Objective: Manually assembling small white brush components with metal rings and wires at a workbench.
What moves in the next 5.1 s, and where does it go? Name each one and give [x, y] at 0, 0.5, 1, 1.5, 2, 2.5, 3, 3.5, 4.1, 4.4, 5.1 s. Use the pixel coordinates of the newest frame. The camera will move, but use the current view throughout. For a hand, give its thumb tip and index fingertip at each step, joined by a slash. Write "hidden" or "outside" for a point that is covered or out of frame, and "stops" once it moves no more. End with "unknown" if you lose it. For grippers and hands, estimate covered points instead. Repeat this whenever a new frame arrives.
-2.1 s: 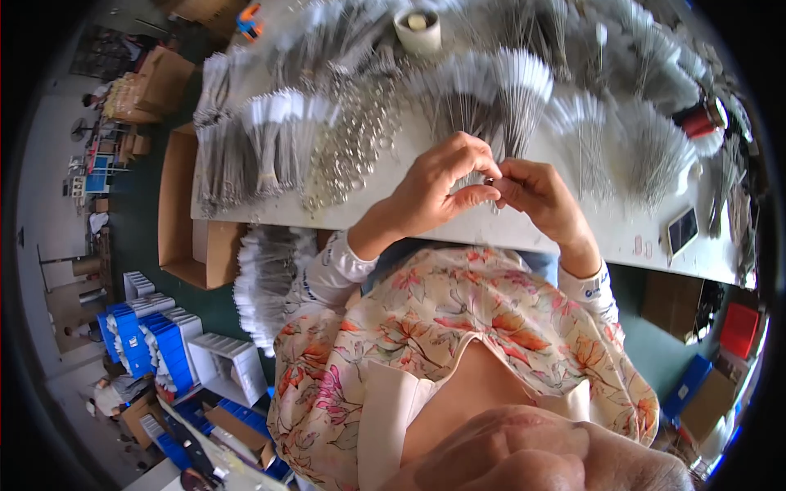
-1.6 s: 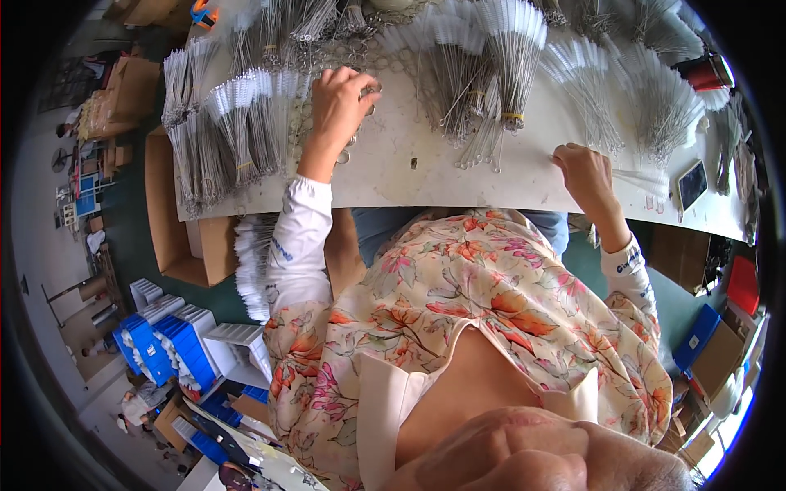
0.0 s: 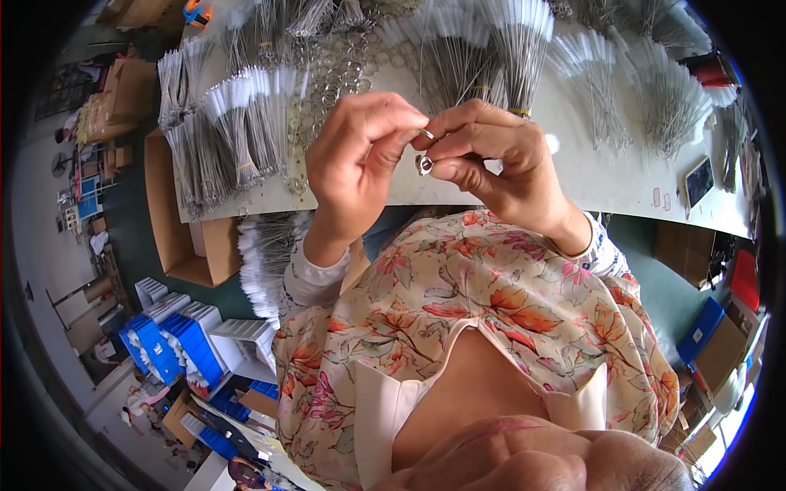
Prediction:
bunch of white wire brushes: [479, 157] [478, 148] [435, 118] [488, 144] [420, 122] [478, 160] [459, 169] stops
metal key ring: [426, 133] [413, 134] [405, 121] [400, 127] [395, 111] [383, 160] stops
bunch of white wire brushes: hidden hidden hidden hidden hidden hidden hidden [277, 74] [358, 76] [358, 94] [181, 96]
left hand: [411, 124]/[416, 110] [410, 142]/[404, 101] [401, 130]/[384, 101] [396, 137]/[386, 100] [388, 117]/[376, 87] [294, 119]/[283, 119] [302, 121]/[294, 122] [316, 94]/[327, 84] [396, 108]/[403, 110] [394, 130]/[406, 118] [216, 94]/[216, 91]
right hand: [433, 175]/[428, 167] [447, 163]/[440, 149] [435, 119]/[423, 127] [425, 151]/[422, 142] [414, 113]/[408, 122] [396, 167]/[394, 158] [436, 51]/[437, 41] [406, 52]/[411, 41] [379, 68]/[390, 76] [384, 55]/[395, 76] [652, 38]/[624, 23]

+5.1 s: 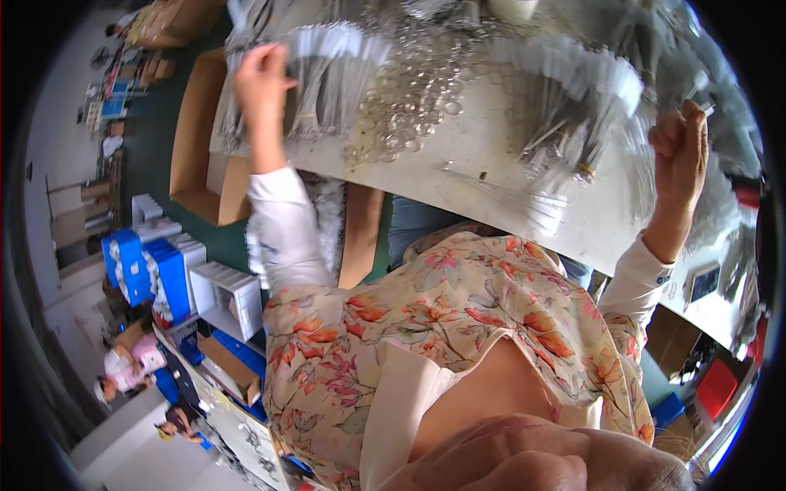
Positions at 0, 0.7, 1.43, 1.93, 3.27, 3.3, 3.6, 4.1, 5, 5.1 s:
bunch of white wire brushes: [508, 195] [508, 195] [508, 195] [508, 195] [508, 195] [508, 195] [511, 182] [481, 168] [486, 178] [485, 157]
metal key ring: [447, 166] [447, 166] [447, 166] [447, 166] [447, 166] [447, 166] [442, 152] [470, 160] [470, 116] [468, 115]
bunch of white wire brushes: [246, 37] [254, 44] [265, 54] [514, 103] [644, 246] [635, 243] [525, 188] [496, 181] [499, 154] [497, 151]
left hand: [282, 47]/[281, 45] [237, 80]/[233, 84] [273, 75]/[291, 73] [533, 95]/[534, 81] [421, 152]/[415, 143] [416, 158]/[410, 151] [439, 149]/[439, 148] [460, 157]/[483, 147] [451, 116]/[475, 83] [453, 111]/[473, 80]
right hand: [696, 119]/[676, 100] [629, 120]/[632, 122] [702, 132]/[699, 129] [583, 115]/[565, 80] [590, 209]/[588, 207] [586, 211]/[583, 210] [467, 183]/[463, 178] [492, 180]/[484, 182] [494, 141]/[486, 129] [490, 140]/[481, 122]

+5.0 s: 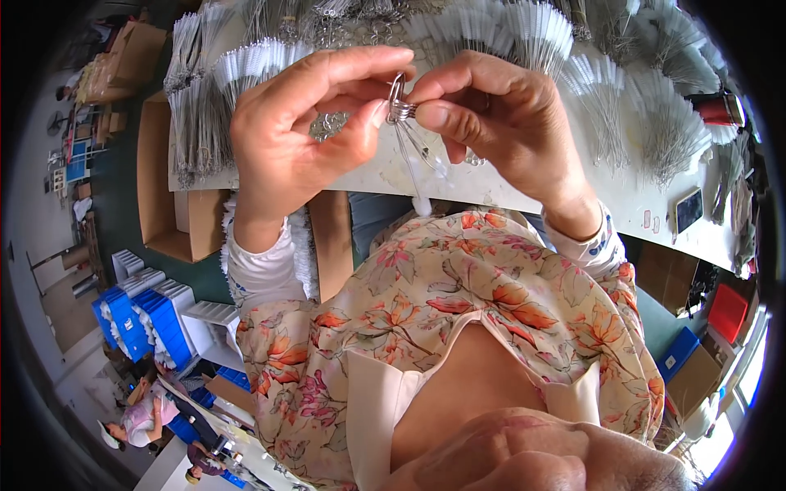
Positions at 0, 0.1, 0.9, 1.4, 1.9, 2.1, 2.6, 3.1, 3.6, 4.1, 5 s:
bunch of white wire brushes: [413, 153] [409, 132] [395, 149] [374, 151] [381, 129] [385, 141] [379, 127] [365, 144] [402, 144] [384, 129] [393, 249]
metal key ring: [395, 93] [393, 92] [376, 107] [357, 60] hidden hidden hidden [380, 49] [384, 48] [394, 65] [401, 201]
bunch of white wire brushes: [432, 128] [432, 124] [414, 124] [413, 91] [435, 107] [442, 112] [445, 108] [441, 123] [431, 130] [417, 121] [400, 243]
left hand: [377, 97]/[394, 57] [377, 92]/[391, 55] [358, 101]/[369, 97] [330, 53]/[354, 49] [330, 30]/[355, 29] [379, 102]/[393, 89] [390, 132]/[388, 124] [371, 151]/[352, 120] [383, 160]/[389, 143] [375, 172]/[381, 158] [430, 255]/[395, 190]
right hand: [424, 114]/[415, 104] [420, 114]/[411, 98] [402, 118]/[393, 112] [384, 86]/[381, 79] [357, 71]/[356, 71] [383, 39]/[399, 57] [381, 34]/[415, 62] [375, 55]/[391, 84] [371, 59]/[383, 83] [373, 105]/[375, 107] [388, 321]/[347, 286]

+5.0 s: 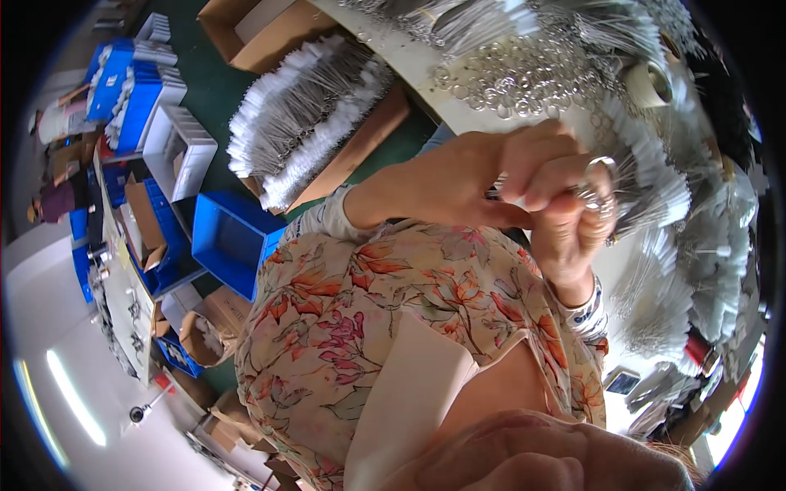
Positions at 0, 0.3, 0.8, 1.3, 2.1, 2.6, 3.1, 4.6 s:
bunch of white wire brushes: [547, 194] [380, 107] hidden hidden hidden hidden hidden hidden
bunch of white wire brushes: [553, 196] [380, 107] hidden hidden hidden hidden hidden hidden
bunch of white wire brushes: hidden hidden hidden hidden [705, 125] [709, 223] [712, 146] [676, 192]
left hand: [518, 226]/[546, 159] [409, 118]/[422, 111] [419, 175]/[438, 165] outside [599, 9]/[590, 2] outside outside [620, 179]/[652, 127]
right hand: [557, 243]/[526, 181] [520, 200]/[529, 138] [537, 177]/[535, 165] [691, 158]/[688, 151] [703, 110]/[705, 111] [700, 220]/[707, 220] [704, 155]/[707, 156] [645, 184]/[635, 174]

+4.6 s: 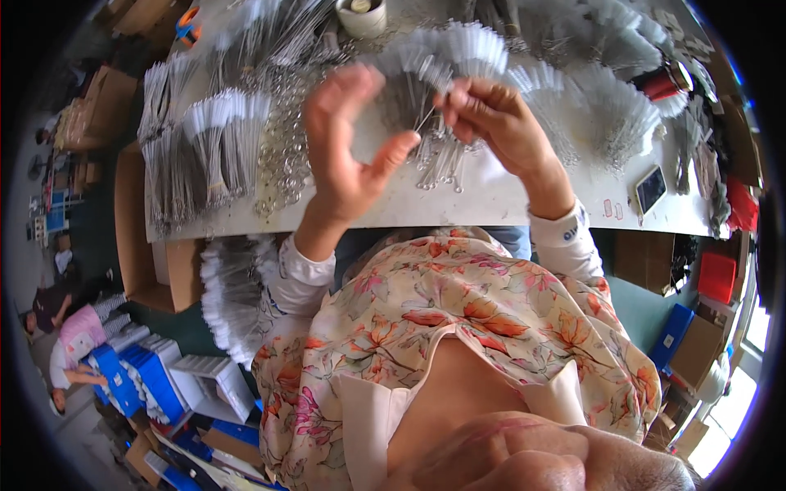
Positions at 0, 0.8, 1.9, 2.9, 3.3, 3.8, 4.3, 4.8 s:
bunch of white wire brushes: [440, 108] [594, 178] [468, 150] [446, 195] [431, 191] stops
metal key ring: hidden [340, 125] [404, 144] [361, 194] [347, 207] stops
left hand: [426, 137]/[381, 73] [355, 136]/[351, 123] [370, 168]/[377, 138] [280, 133]/[281, 126] [234, 134]/[227, 136] [194, 126]/[189, 130] [191, 157]/[191, 160] [185, 105]/[189, 97]
right hand: [457, 98]/[441, 103] [528, 179]/[528, 174] [403, 190]/[394, 179] [377, 192]/[378, 190] [393, 100]/[393, 99] [413, 79]/[418, 73] [430, 75]/[437, 78] [581, 96]/[579, 96]

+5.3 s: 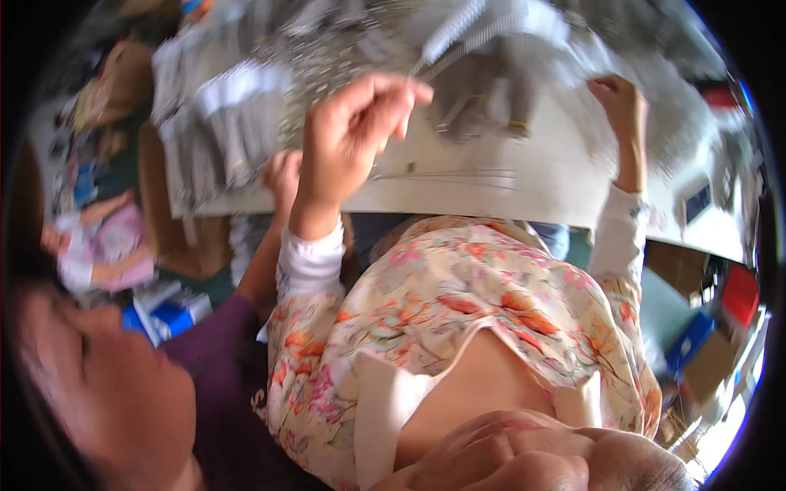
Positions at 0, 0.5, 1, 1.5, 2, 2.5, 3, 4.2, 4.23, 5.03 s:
bunch of white wire brushes: [467, 176] [467, 176] [467, 176] [467, 176] [467, 176] [467, 176] [467, 176] [402, 162] stops
metal key ring: [410, 168] [410, 168] [410, 168] [410, 168] [410, 168] [410, 168] hidden [389, 155] [392, 154] [371, 151]
bunch of white wire brushes: [430, 59] [420, 74] [419, 74] [435, 56] [481, 168] [524, 168] [539, 176] [430, 177] [432, 177] [412, 167]
left hand: [397, 96]/[413, 96] [408, 109]/[424, 111] [414, 108]/[432, 117] [442, 110]/[451, 95] [497, 113]/[504, 99] [480, 156]/[474, 89] [427, 175]/[411, 154] [379, 153]/[392, 139] [381, 153]/[394, 139] [358, 150]/[361, 118]
right hand: [585, 81]/[590, 80] [594, 60]/[585, 62] [603, 70]/[605, 69] [572, 48]/[544, 41] [527, 74]/[491, 72] [475, 159]/[468, 158] [511, 176]/[503, 180] [419, 176]/[415, 180] [420, 175]/[416, 180] [387, 151]/[383, 152]

